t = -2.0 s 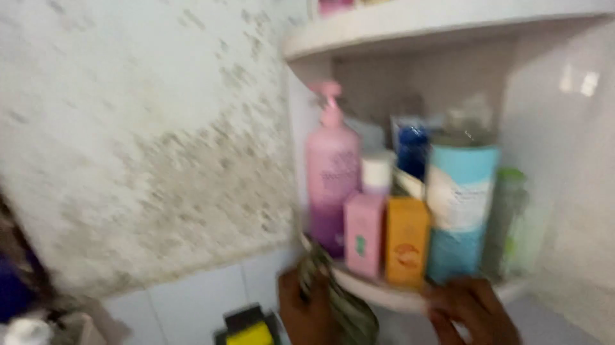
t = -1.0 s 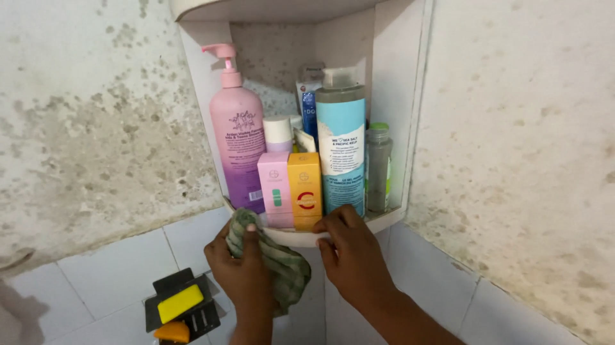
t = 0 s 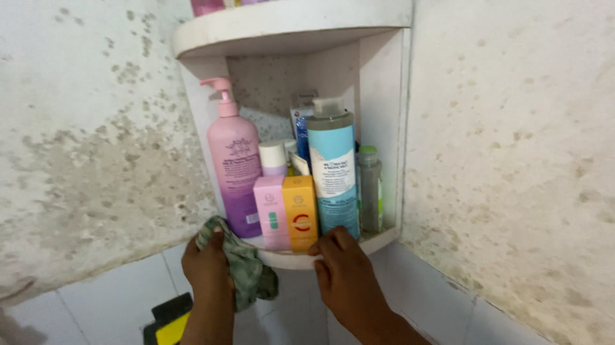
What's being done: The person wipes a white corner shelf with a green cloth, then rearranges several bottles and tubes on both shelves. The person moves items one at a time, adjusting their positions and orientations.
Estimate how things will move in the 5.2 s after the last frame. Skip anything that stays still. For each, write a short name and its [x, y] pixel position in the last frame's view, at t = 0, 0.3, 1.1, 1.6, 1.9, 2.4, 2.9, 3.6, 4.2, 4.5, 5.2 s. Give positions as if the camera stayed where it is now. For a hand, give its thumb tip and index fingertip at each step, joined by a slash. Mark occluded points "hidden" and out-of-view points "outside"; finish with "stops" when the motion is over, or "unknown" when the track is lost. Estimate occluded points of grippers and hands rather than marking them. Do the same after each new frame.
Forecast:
green cloth: [240, 265] [212, 223] [167, 229] [390, 158] outside outside [261, 49] [297, 34] outside outside [432, 64]
left hand: [218, 230]/[215, 227] [201, 181]/[191, 184] [170, 157]/[165, 139] [230, 89]/[220, 70] [246, 5]/outside [236, 7]/outside [195, 19]/outside [177, 42]/outside outside [317, 14]/outside [323, 9]/outside
right hand: [318, 267]/[317, 254] [314, 272]/[312, 259] [289, 264]/[299, 227] [416, 167]/[416, 125] [430, 0]/outside [331, 5]/outside [314, 62]/outside [325, 47]/outside [430, 23]/outside [431, 43]/outside [344, 43]/outside

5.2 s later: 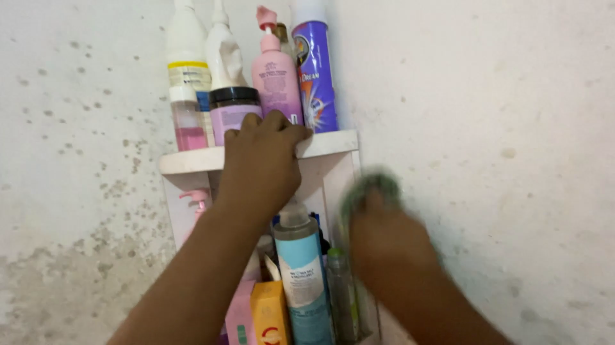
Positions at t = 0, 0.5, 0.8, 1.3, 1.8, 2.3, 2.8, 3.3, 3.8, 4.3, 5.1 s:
green cloth: [367, 196] [340, 136] [316, 133] [332, 146] [317, 161] [199, 170] [233, 174] [206, 182] [187, 178] [308, 177] hidden
left hand: [289, 151]/[306, 133] [267, 148]/[286, 118] [160, 172]/[172, 126] [166, 159]/[177, 150] [174, 139]/[189, 144] [191, 157]/[174, 118] [215, 186]/[217, 147] [179, 192]/[178, 157] [168, 183]/[177, 149] [297, 158]/[276, 131] [314, 241]/[307, 207]
right hand: [304, 180]/[298, 142] [340, 167]/[345, 128] [324, 178]/[319, 123] [321, 191]/[316, 147] [319, 188]/[326, 141] [275, 184]/[273, 152] [300, 196]/[295, 168] [298, 197]/[291, 173] [308, 199]/[299, 173] [286, 257]/[319, 147] [364, 258]/[373, 214]

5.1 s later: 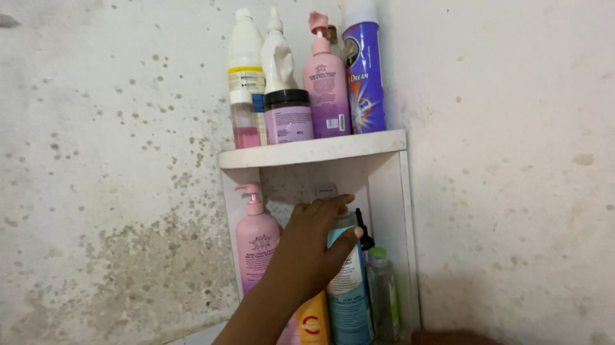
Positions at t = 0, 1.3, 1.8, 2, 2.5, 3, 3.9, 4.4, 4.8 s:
green cloth: hidden [405, 276] [396, 310] [389, 302] [402, 263] [392, 324] [384, 325] [360, 317] outside
left hand: [357, 234]/[350, 199] [386, 265]/[385, 260] [379, 266]/[380, 263] [378, 272]/[375, 270] [378, 271]/[377, 264] [382, 264]/[379, 263] [372, 266]/[373, 261] [349, 206]/[358, 191] [313, 244]/[321, 230]
right hand: [409, 255]/[420, 210] [398, 285]/[414, 258] [409, 308]/[423, 273] [378, 303]/[388, 262] [382, 287]/[403, 251] [386, 300]/[395, 264] [383, 312]/[390, 277] [359, 311]/[362, 266] [355, 344]/[348, 303]

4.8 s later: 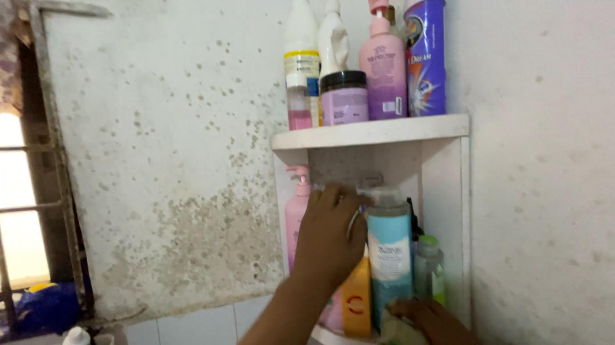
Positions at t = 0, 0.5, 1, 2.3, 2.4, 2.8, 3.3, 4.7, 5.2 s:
green cloth: [399, 328] [334, 308] [282, 267] [254, 230] [248, 216] [276, 236] [280, 211] [282, 199] [267, 202]
left hand: [358, 220]/[367, 206] [318, 271]/[336, 261] [272, 232]/[278, 222] [254, 220]/[252, 200] [246, 208]/[236, 185] [273, 239]/[267, 211] [279, 217]/[275, 189] [280, 201]/[289, 175] [266, 197]/[268, 179]
right hand: [395, 324]/[389, 284] [321, 294]/[325, 260] [294, 259]/[296, 236] [281, 194]/[295, 187] [278, 197]/[294, 188] [284, 198]/[298, 189] [296, 197]/[303, 191] [297, 201]/[300, 188] [291, 202]/[295, 192]

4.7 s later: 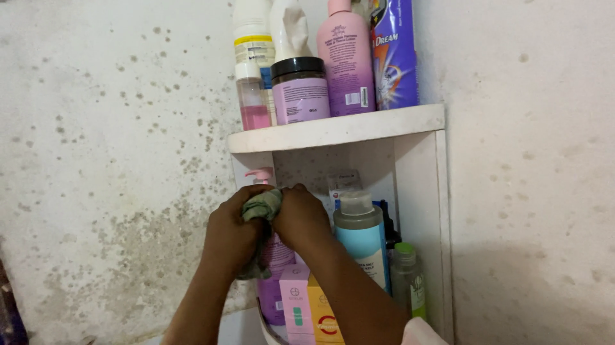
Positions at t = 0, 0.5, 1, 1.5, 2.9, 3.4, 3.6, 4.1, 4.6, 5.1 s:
green cloth: [259, 220] [244, 224] [252, 218] [262, 219] hidden hidden hidden hidden hidden hidden
left hand: [258, 224]/[267, 192] [243, 217]/[245, 197] [252, 224]/[256, 198] [262, 223]/[267, 202] unknown
right hand: [279, 220]/[282, 204] [272, 221]/[276, 209] [274, 221]/[278, 211] [280, 222]/[284, 208] [280, 222]/[277, 203] [284, 237]/[282, 216] [264, 242]/[268, 223] [346, 73]/[345, 38] [331, 115]/[342, 108] [339, 149]/[337, 129]

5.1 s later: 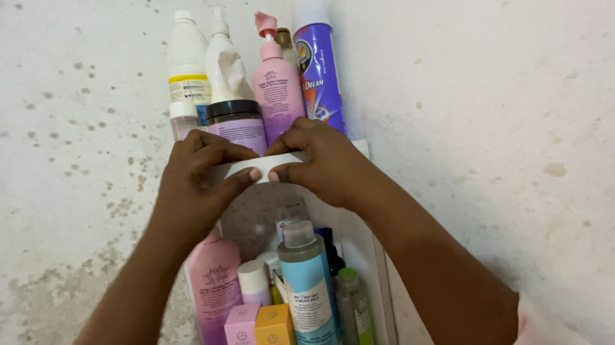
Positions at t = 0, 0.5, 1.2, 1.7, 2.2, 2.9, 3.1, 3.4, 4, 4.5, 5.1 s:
purple jar with black lid: [236, 127] [236, 127] [236, 127] [236, 127] [234, 130] [242, 121] [242, 122] [245, 128] [224, 121] [228, 128] [228, 128]
left hand: [255, 178]/[248, 159] [227, 173]/[245, 153] [223, 175]/[239, 158] [212, 171]/[222, 159] [214, 151]/[208, 150] [272, 131]/[209, 126] [272, 132]/[215, 126] [269, 134]/[218, 133] [247, 141]/[214, 118] [238, 286]/[216, 261] [258, 318]/[252, 303]
right hand: [273, 179]/[272, 159] [270, 173]/[271, 156] [284, 192]/[268, 144] [249, 171]/[270, 110] [194, 116]/[217, 104] [214, 108]/[233, 111] [217, 112]/[217, 107] [212, 117]/[211, 109] [206, 113]/[194, 82] [280, 313]/[275, 298] [284, 318]/[284, 305]

